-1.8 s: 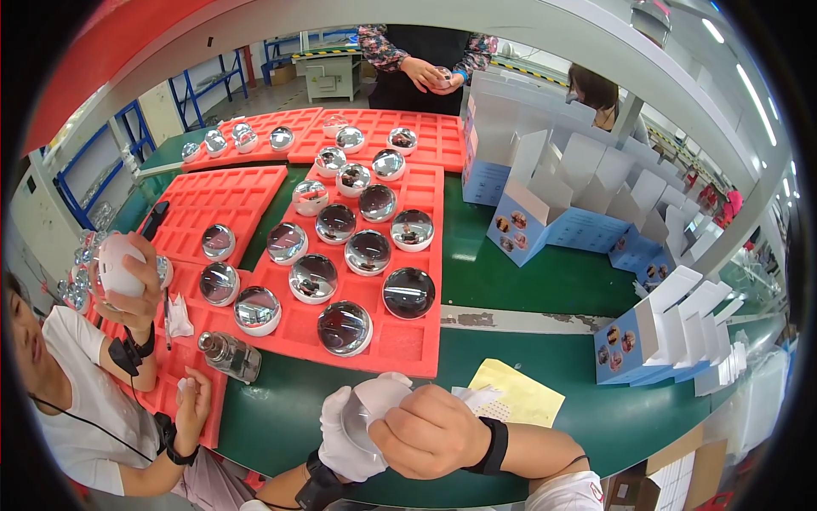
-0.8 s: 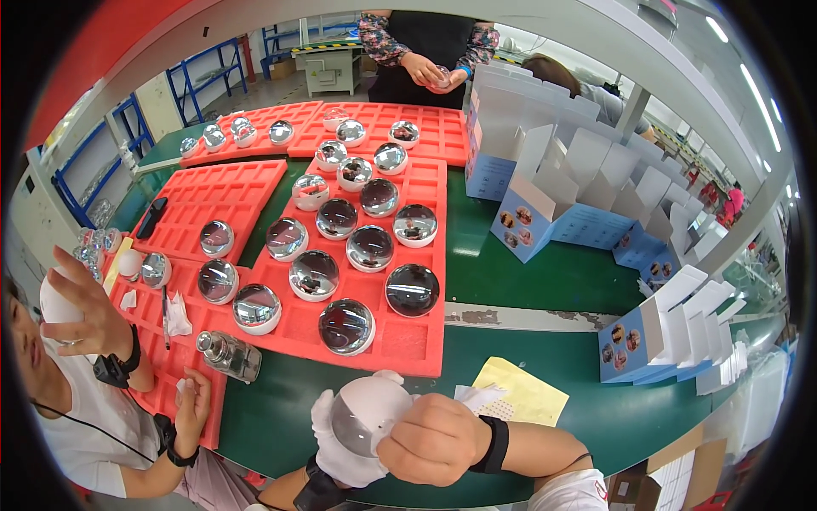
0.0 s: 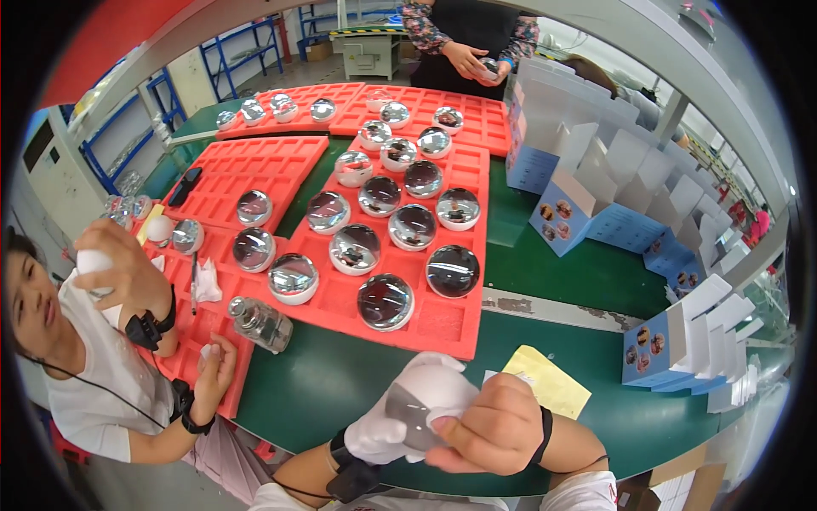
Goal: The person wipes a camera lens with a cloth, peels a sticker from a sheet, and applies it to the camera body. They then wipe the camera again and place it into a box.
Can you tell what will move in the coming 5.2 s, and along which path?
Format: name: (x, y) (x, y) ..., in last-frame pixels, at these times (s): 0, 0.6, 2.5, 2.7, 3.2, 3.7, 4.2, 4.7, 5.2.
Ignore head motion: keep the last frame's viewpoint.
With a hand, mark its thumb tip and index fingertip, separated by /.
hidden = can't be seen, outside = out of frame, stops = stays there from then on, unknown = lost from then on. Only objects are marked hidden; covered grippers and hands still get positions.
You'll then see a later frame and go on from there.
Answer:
white spherical camera with mirrored dome: (430, 408) (401, 368) (405, 373) stops
white wiping cloth: (442, 419) (473, 367) (449, 395) (446, 396) (448, 396) (443, 394) stops
left hand: (399, 438)/(450, 367) (402, 399)/(403, 311) (415, 401)/(405, 333) (417, 402)/(405, 334) (416, 401)/(410, 335) (409, 392)/(409, 333) (416, 394)/(410, 333) (409, 392)/(408, 335) (407, 395)/(405, 337)
right hand: (433, 440)/(440, 431) (467, 374)/(474, 348) (435, 398)/(454, 370) (438, 401)/(457, 371) (438, 399)/(460, 368) (431, 395)/(457, 366) (432, 394)/(459, 364) (434, 393)/(455, 363) (432, 397)/(452, 365)

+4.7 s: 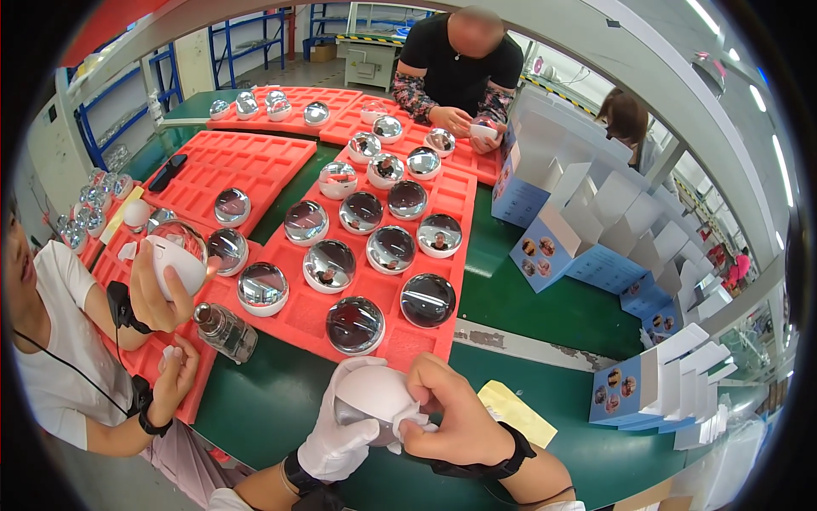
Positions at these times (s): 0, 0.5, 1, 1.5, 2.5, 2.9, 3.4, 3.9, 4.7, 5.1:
left hand: (374, 426)/(376, 364) (372, 429)/(373, 365) (380, 441)/(368, 366) (382, 441)/(366, 366) (371, 438)/(363, 365) (372, 440)/(363, 367) (392, 441)/(368, 366) (367, 431)/(364, 361) (370, 434)/(362, 362) (378, 437)/(365, 364)

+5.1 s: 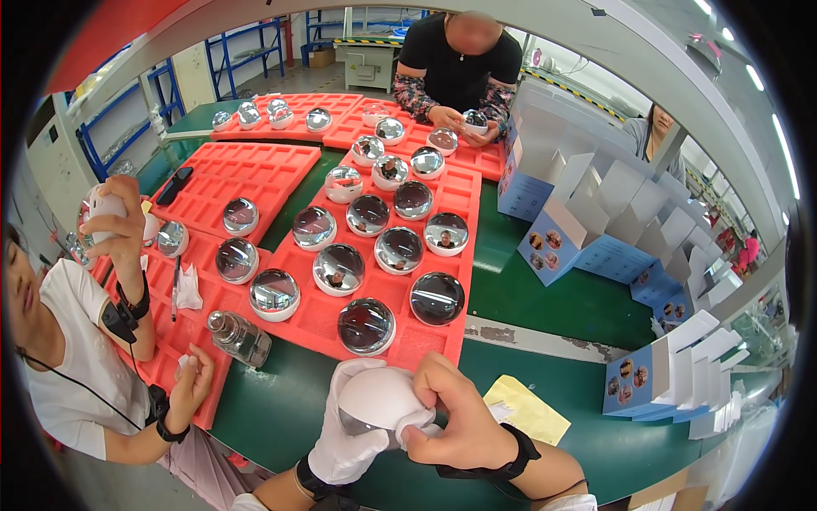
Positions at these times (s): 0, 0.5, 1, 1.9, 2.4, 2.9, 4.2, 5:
white wiping cloth: (415, 425) (417, 424) (414, 424) (415, 425) (413, 422) (411, 412) stops
left hand: (390, 434)/(376, 364) (384, 432)/(371, 363) (395, 433)/(375, 364) (385, 433)/(369, 363) (397, 433)/(373, 362) (377, 417)/(370, 359) (383, 420)/(370, 359) (385, 418)/(372, 358)
right hand: (405, 435)/(429, 403) (406, 434)/(429, 401) (401, 431)/(428, 400) (404, 434)/(427, 402) (401, 429)/(429, 398) (398, 423)/(422, 392) stops

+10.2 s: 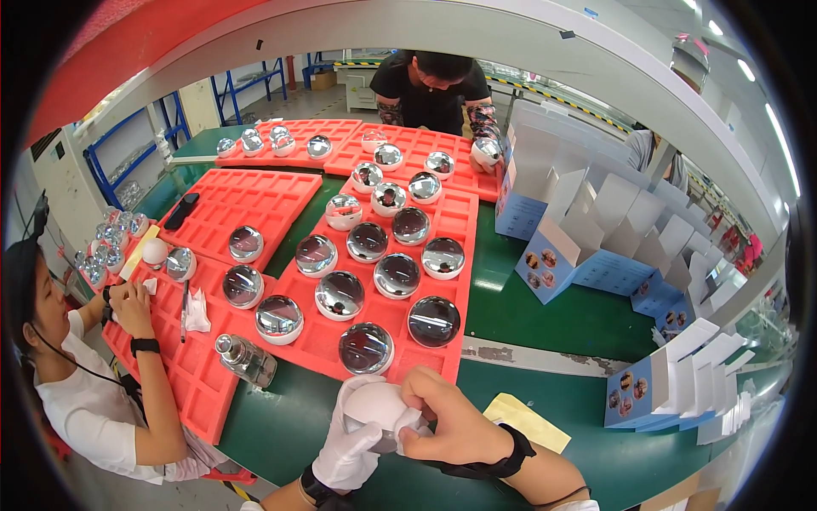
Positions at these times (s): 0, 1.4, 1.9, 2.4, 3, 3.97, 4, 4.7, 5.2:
white spherical camera with mirrored dome: (379, 416) (426, 391) (389, 394) (394, 406) (397, 411) (403, 415) (402, 414) (392, 412) (400, 407)
white wiping cloth: (411, 427) (454, 414) (422, 426) (420, 442) (423, 444) (411, 439) stops
left hand: (380, 428)/(374, 380) (445, 405)/(425, 350) (383, 397)/(394, 350) (398, 421)/(400, 361) (399, 421)/(406, 369) (412, 424)/(409, 372) (410, 423)/(406, 371) (370, 399)/(400, 366) (404, 425)/(399, 366)
right hand: (398, 436)/(418, 407) (449, 404)/(456, 361) (422, 422)/(426, 364) (419, 436)/(419, 367) (438, 446)/(421, 370) (409, 432)/(419, 381) (408, 430)/(417, 380) (414, 437)/(410, 377) (411, 438)/(414, 372)

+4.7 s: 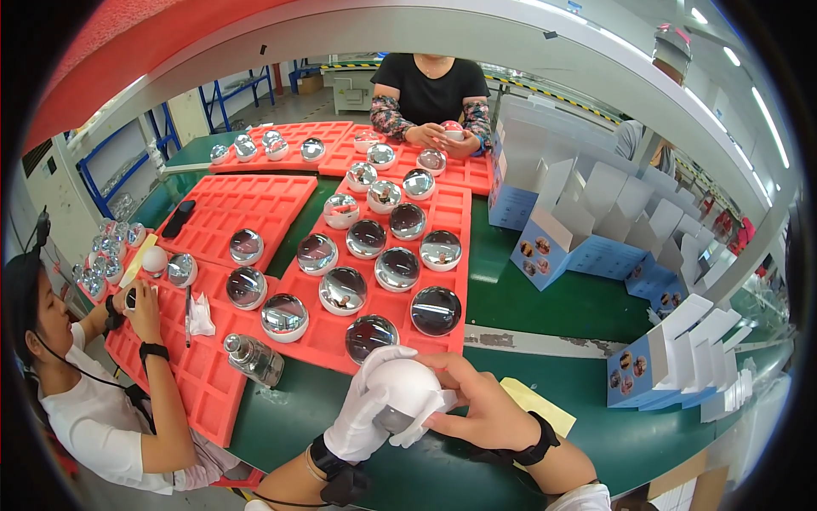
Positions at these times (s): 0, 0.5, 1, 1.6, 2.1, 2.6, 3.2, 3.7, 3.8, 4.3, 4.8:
left hand: (382, 384)/(408, 354) (416, 408)/(407, 354) (401, 408)/(409, 357) (406, 409)/(408, 360) (425, 413)/(413, 360) (414, 406)/(412, 360) (411, 405)/(412, 361) (411, 405)/(416, 361) (399, 399)/(416, 357) (383, 400)/(409, 360) (412, 421)/(402, 363)
right hand: (425, 422)/(419, 363) (423, 422)/(422, 358) (426, 430)/(425, 362) (429, 432)/(424, 364) (431, 426)/(426, 368) (429, 427)/(424, 371) (431, 429)/(426, 373) (428, 429)/(428, 374) (428, 429)/(429, 374) (433, 438)/(421, 371) (426, 438)/(422, 368)

